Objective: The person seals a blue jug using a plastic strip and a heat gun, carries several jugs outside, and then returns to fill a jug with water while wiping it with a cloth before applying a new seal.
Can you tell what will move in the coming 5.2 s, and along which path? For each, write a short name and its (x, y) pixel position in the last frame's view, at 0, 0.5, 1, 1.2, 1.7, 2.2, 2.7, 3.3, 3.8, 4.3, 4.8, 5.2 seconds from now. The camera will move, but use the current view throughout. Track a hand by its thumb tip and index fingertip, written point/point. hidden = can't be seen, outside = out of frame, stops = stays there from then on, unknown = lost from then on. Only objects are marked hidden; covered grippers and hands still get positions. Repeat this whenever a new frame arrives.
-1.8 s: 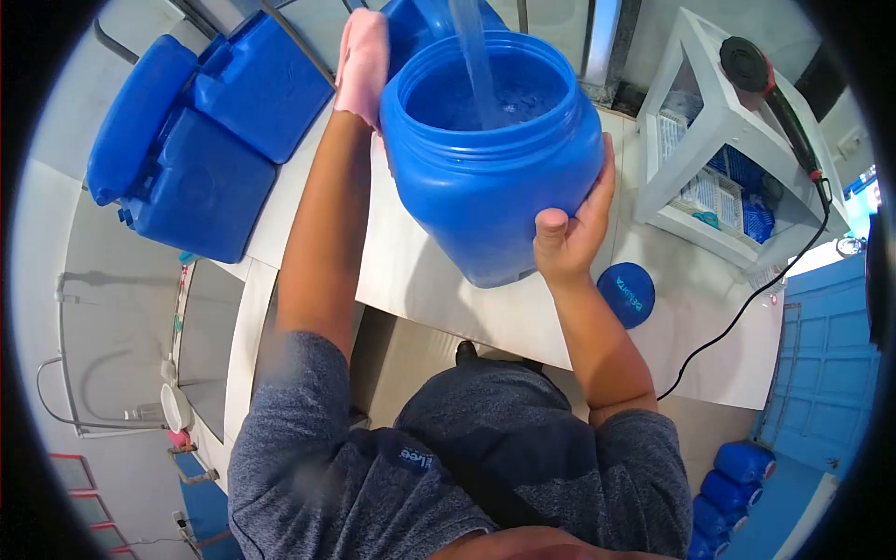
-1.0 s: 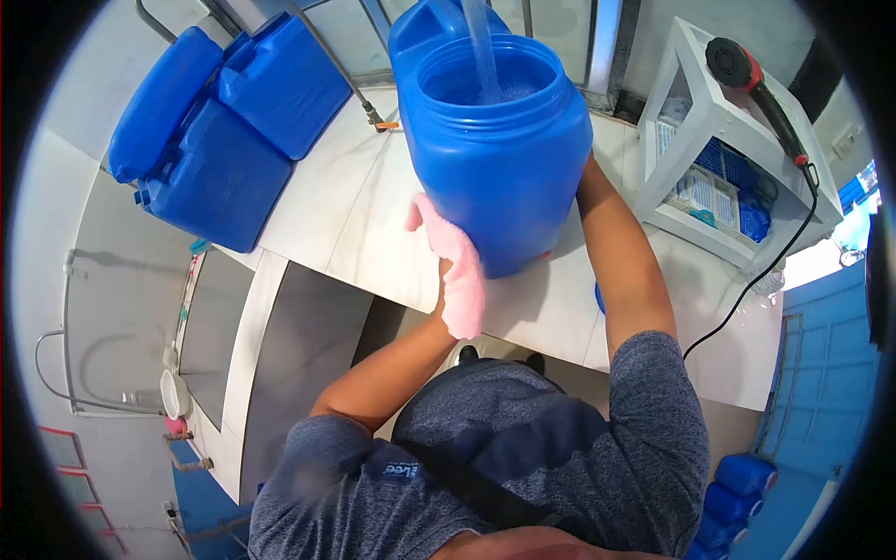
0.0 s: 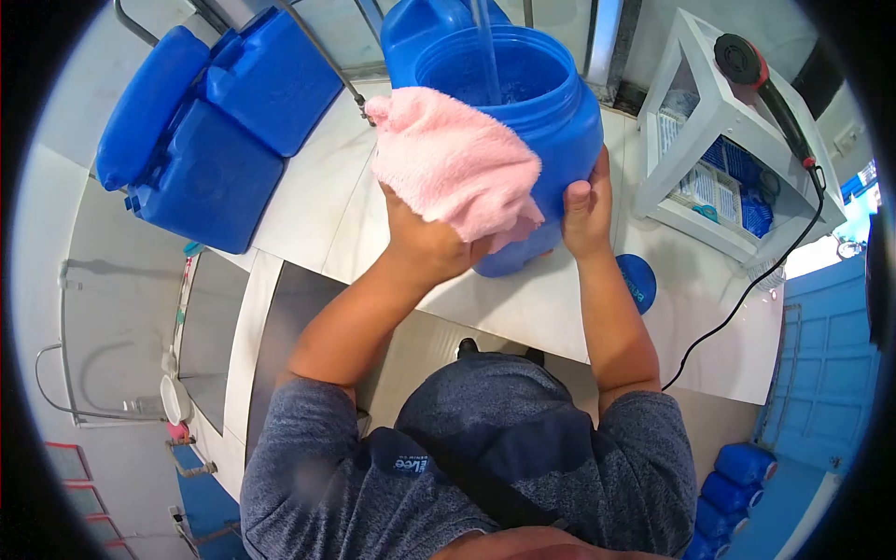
blue wide-mouth water jug: (507, 126) (495, 134) (495, 134) (495, 134) (500, 141) (489, 127) (493, 114) (494, 121) (492, 120) (488, 125) (481, 125) (483, 117)
pink cloth: (455, 161) (446, 270) (585, 288) (628, 249) (569, 103) (539, 49) (509, 10) (490, 4) (582, 111) (582, 127) (581, 151) (581, 244)
left hand: (496, 208)/(502, 174) (494, 253)/(466, 193) (547, 347)/(557, 314) (524, 360)/(543, 308) (366, 157)/(394, 106) (367, 163)/(389, 115) (382, 156)/(386, 101) (376, 162)/(389, 114) (376, 165)/(384, 120) (363, 170)/(381, 123) (370, 159)/(385, 113) unknown
right hand: (581, 192)/(581, 117) (559, 215)/(593, 166) (600, 286)/(586, 244) (650, 236)/(646, 205) (573, 108)/(543, 112) (534, 38)/(507, 49) (525, 11)/(508, 10) (514, 29)/(483, 22) (580, 120)/(560, 101) (539, 61)/(508, 65) (597, 117)/(575, 84) (562, 141)/(540, 140)

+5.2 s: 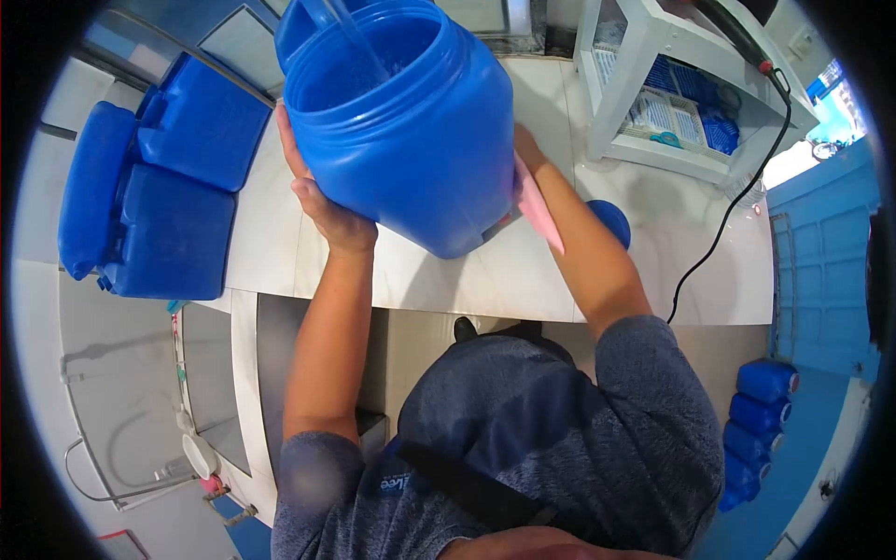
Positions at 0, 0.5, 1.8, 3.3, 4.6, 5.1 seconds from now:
blue wide-mouth water jug: (386, 104) (383, 93) (439, 110) (380, 106) (387, 107) (390, 114)
pink cloth: (535, 203) (434, 184) (358, 223) (286, 84) (296, 18) (350, 210)
right hand: (488, 102)/(467, 108) (412, 233)/(398, 194) (482, 80)/(491, 66) (489, 157)/(511, 76) (483, 155)/(510, 74) (465, 179)/(525, 105)

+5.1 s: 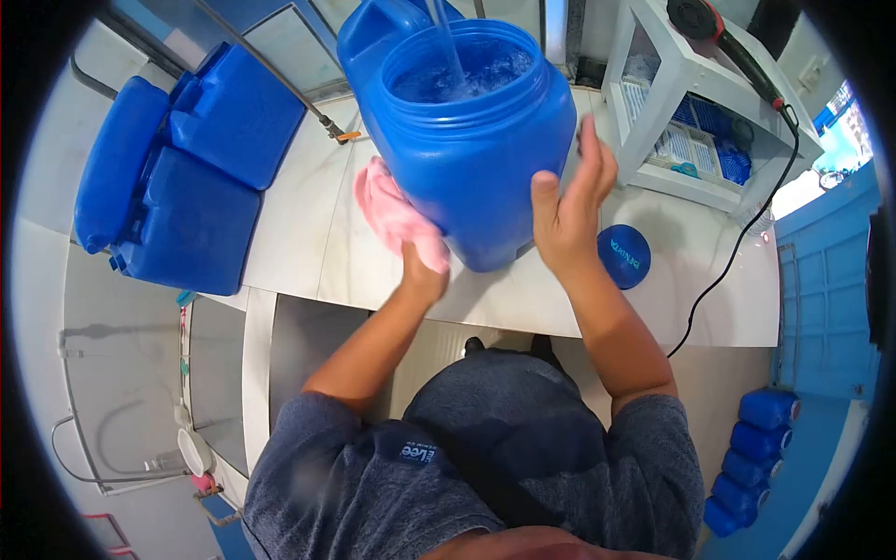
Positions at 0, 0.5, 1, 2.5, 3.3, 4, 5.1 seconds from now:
blue wide-mouth water jug: (462, 126) (462, 126) (457, 132) (476, 122) (466, 132) (474, 134) (588, 171)
pink cloth: (396, 214) (488, 255) (342, 157) (589, 252) hidden hidden (738, 308)
round blue jug lid: (622, 256) (622, 256) (622, 256) (622, 256) (622, 256) (622, 256) (643, 263)
left hand: (450, 234)/(441, 205) (518, 317)/(523, 270) (381, 122)/(372, 89) (532, 290)/(542, 260) (453, 236)/(412, 194) (392, 202)/(405, 157) (644, 283)/(630, 215)
right hand: (532, 189)/(582, 129) (563, 241)/(554, 221) (552, 93)/(544, 73) (594, 252)/(573, 209) (543, 120)/(533, 120) (553, 121)/(541, 103) (738, 299)/(749, 274)

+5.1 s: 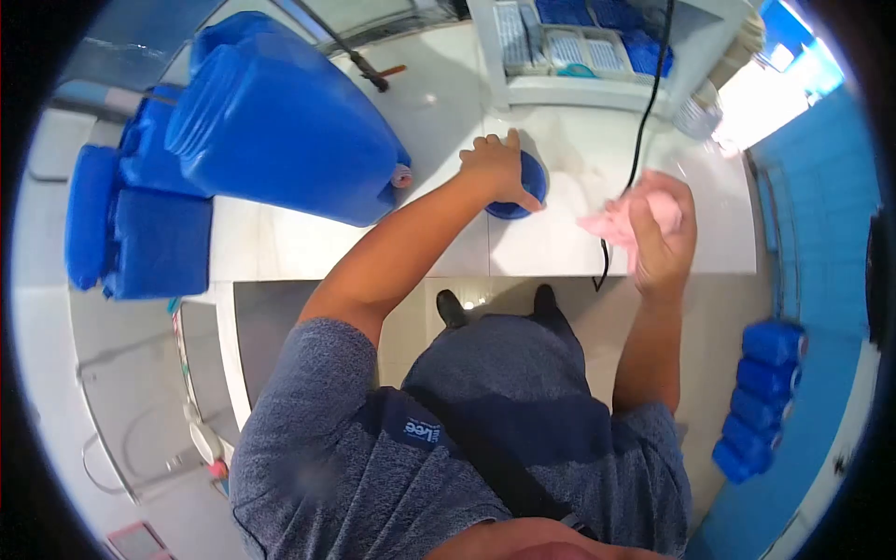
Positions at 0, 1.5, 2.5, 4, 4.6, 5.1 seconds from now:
pink cloth: (633, 221) (513, 103) hidden outside stops
round blue jug lid: (515, 185) (404, 118) (194, 148) (193, 100) (201, 98) (201, 98)
clear plastic seal band: hidden hidden hidden (526, 7) (484, 92) (409, 163)
left hand: (532, 208)/(507, 137) (388, 115)/(411, 75) (167, 179)/(135, 153) (228, 64)/(207, 46) (450, 96)/(465, 110) (354, 158)/(316, 152)
right hand: (629, 209)/(645, 172) (484, 109)/(506, 71) unknown

